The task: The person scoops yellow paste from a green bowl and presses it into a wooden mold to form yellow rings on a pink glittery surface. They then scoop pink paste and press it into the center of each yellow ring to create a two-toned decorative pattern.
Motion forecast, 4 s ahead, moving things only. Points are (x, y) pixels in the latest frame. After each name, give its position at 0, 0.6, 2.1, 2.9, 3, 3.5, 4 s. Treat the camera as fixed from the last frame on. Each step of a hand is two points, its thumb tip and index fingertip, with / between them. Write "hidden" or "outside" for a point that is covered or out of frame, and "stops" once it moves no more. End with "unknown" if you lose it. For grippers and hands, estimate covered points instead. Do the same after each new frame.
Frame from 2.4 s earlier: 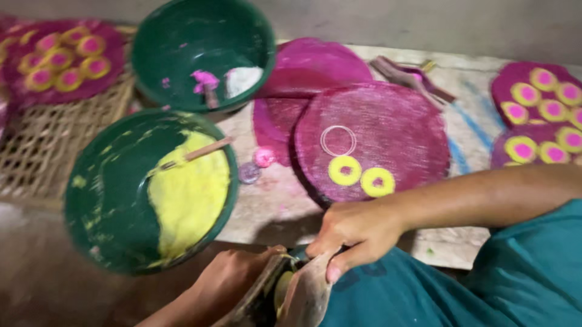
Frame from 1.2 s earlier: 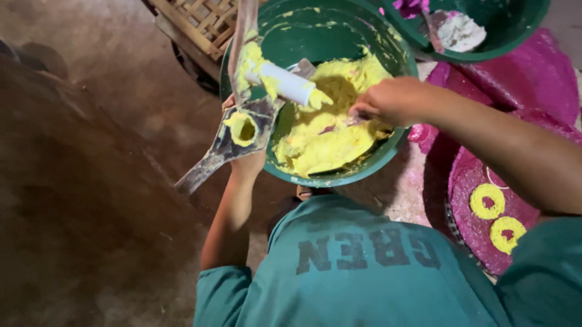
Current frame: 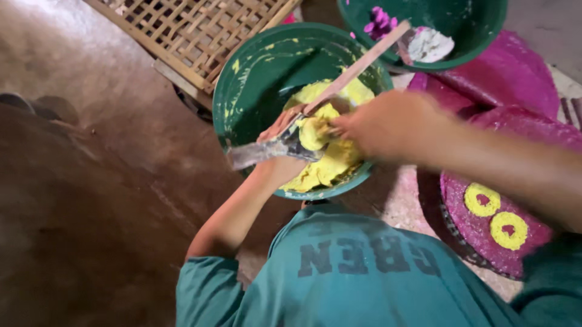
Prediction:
wooden dough press with brass nozzle: (305, 132) (315, 129) (442, 150) (580, 252) outside outside (499, 238)
wooden-handled spatula for yellow paste: (338, 130) (338, 139) (337, 145) stops
round pink mesh mat on tray: (509, 191) (509, 191) (509, 191) (509, 191) (509, 191) (501, 196) outside
left hand: (317, 152)/(307, 113) (321, 152)/(315, 112) (390, 195)/(409, 180) (533, 286)/(571, 268) (535, 245)/(569, 229) (432, 144)/(438, 140) (553, 127)/outside
right hand: (368, 137)/(341, 127) (351, 153)/(344, 142) (570, 128)/(557, 58) outside/(567, 265) outside/(569, 269) (579, 316)/(578, 274) (581, 293)/(513, 279)

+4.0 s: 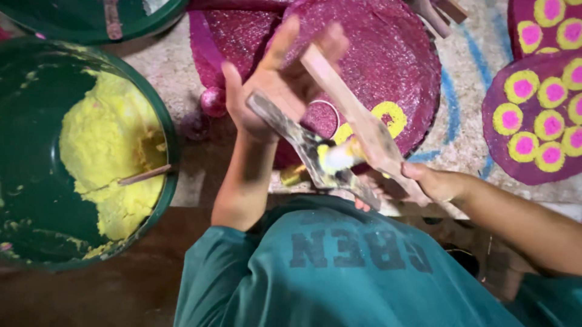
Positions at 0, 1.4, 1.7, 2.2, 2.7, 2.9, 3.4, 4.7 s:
wooden dough press with brass nozzle: (338, 150) (338, 93) (328, 97) (421, 102) (444, 108) (446, 107) (431, 101) (366, 103)
thin white guide ring: (322, 119) (322, 119) (322, 119) (322, 119) (316, 90) (297, 117) stops
round pink mesh mat on tray: (359, 82) (359, 82) (359, 82) (359, 82) (359, 82) (347, 86) (360, 92) (329, 88)
left hand: (230, 72)/(295, 34) (257, 36)/(275, 34) (240, 35)/(259, 39) (323, 122)/(321, 71) (312, 123)/(302, 58) (277, 67)/(253, 26) (288, 125)/(303, 110) (262, 71)/(228, 39)
right hand: (407, 163)/(371, 173) (386, 110)/(388, 126) (369, 119)/(361, 136) (480, 127)/(439, 153) (502, 156)/(439, 148) (499, 153)/(434, 146) (479, 141)/(430, 133) (429, 130)/(382, 149)

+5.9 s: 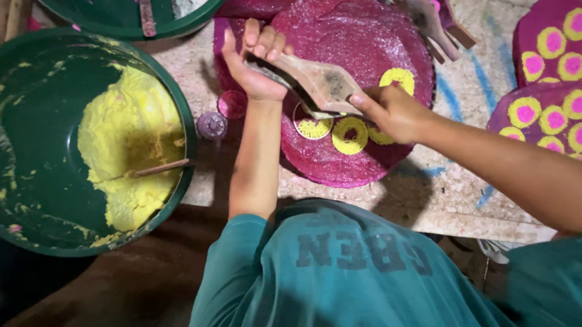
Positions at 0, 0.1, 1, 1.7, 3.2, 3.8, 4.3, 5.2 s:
wooden dough press with brass nozzle: (320, 86) (314, 89) (414, 96) (407, 93) (292, 56) (359, 14) (417, 60) (410, 154)
thin white guide ring: (313, 121) (313, 121) (313, 126) (301, 82) (299, 84) (299, 84) (297, 87) (343, 84)
left hand: (226, 32)/(251, 45) (217, 38)/(244, 51) (312, 148)/(313, 89) (290, 89)/(291, 52) outside/(230, 19) (276, 33)/(280, 27) (287, 87)/(268, 58) (414, 186)/(437, 153)
right hand: (354, 98)/(356, 108) (348, 103)/(353, 121) (462, 130)/(409, 132) (449, 130)/(403, 134) (324, 64)/(332, 74) (395, 43)/(391, 68) (439, 112)/(404, 107) (435, 209)/(450, 186)

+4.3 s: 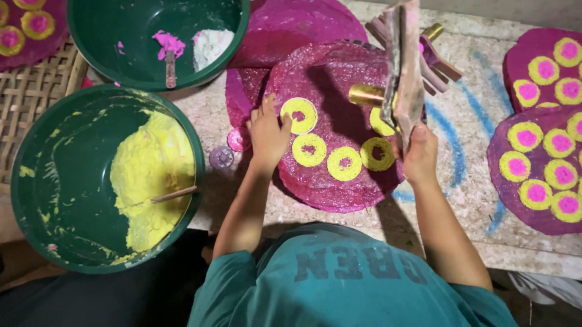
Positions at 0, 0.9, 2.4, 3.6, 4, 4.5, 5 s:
wooden dough press with brass nozzle: (400, 86) (397, 168) (336, 164) (87, 196) (23, 236) (22, 215) (47, 208)
wooden-handled spatula for yellow paste: (171, 195) (171, 195) (171, 195) (171, 195) (152, 203) (151, 193) (216, 202)
thin white guide ring: (298, 116) (351, 120) stops
left hand: (290, 117)/(273, 94) (403, 197)/(423, 166) (325, 204)/(328, 193) (135, 205)/(102, 203) (68, 227)/(20, 230) (61, 209)/(4, 208) (75, 198)/(9, 199)
right hand: (424, 129)/(396, 128) (426, 220)/(441, 198) (454, 193)/(407, 223) (188, 193)/(165, 181) (151, 212)/(155, 198) (160, 201)/(137, 198) (219, 210)/(204, 204)

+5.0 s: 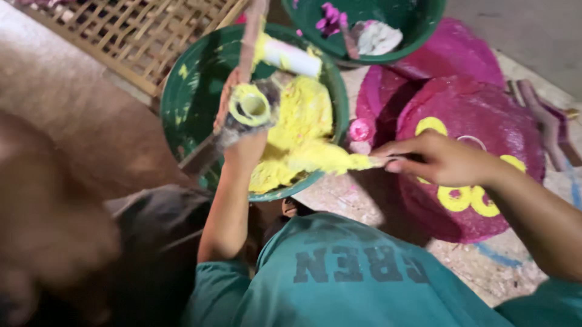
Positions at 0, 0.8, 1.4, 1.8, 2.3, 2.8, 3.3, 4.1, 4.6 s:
wooden dough press with brass nozzle: (253, 91) (472, 158) (507, 140) (502, 133) (459, 125) (575, 223) (514, 239) outside (496, 206)
wooden-handled spatula for yellow paste: (375, 162) (520, 202) (502, 186) (495, 184) (375, 155) (336, 155) stops
thin white guide ring: (470, 145) (470, 145) (470, 145) (470, 145) (470, 145) (470, 145) (470, 145) (474, 168) (530, 167)
left hand: (270, 96)/(242, 67) (453, 182)/(478, 147) (519, 151)/(529, 108) (504, 157)/(526, 124) (453, 153)/(452, 137) (489, 237)/(513, 236) (511, 262)/(528, 251) (451, 186)/(464, 180) (508, 110)/(558, 130)
right hand: (390, 168)/(372, 157) outside/(568, 206) (535, 210)/(549, 185) (524, 202)/(531, 183) (444, 194)/(461, 133) outside (526, 266)/(571, 239) outside/(578, 250) (547, 247)/(495, 252)

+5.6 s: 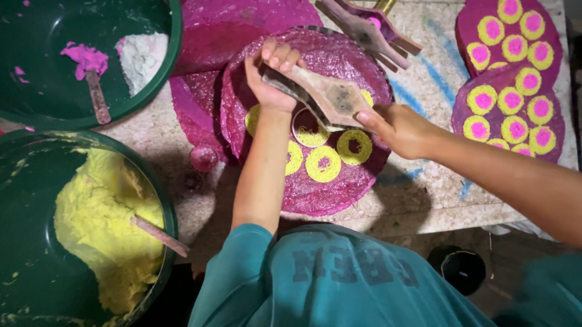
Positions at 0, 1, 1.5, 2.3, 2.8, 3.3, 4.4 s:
wooden dough press with brass nozzle: (326, 98) (439, 107) (460, 120) (435, 125) (447, 132) (448, 141) (435, 139)
thin white guide ring: (311, 127) (316, 127) (312, 92) (280, 107) (287, 113) (293, 96) (301, 109)
round pink mesh mat on tray: (307, 121) (307, 121) (307, 121) (321, 101) (329, 106) (329, 106) (336, 114)
left hand: (255, 54)/(266, 63) (311, 153)/(316, 92) (311, 124)/(303, 58) (260, 148)/(224, 131) (298, 136)/(274, 80) (302, 116)/(278, 59) (251, 126)/(223, 102)
right hand: (361, 114)/(378, 137) (479, 140)/(427, 145) (490, 162)/(435, 155) (463, 165)/(415, 158) (474, 171)/(428, 153) (467, 178)/(422, 169) (455, 173)/(411, 168)

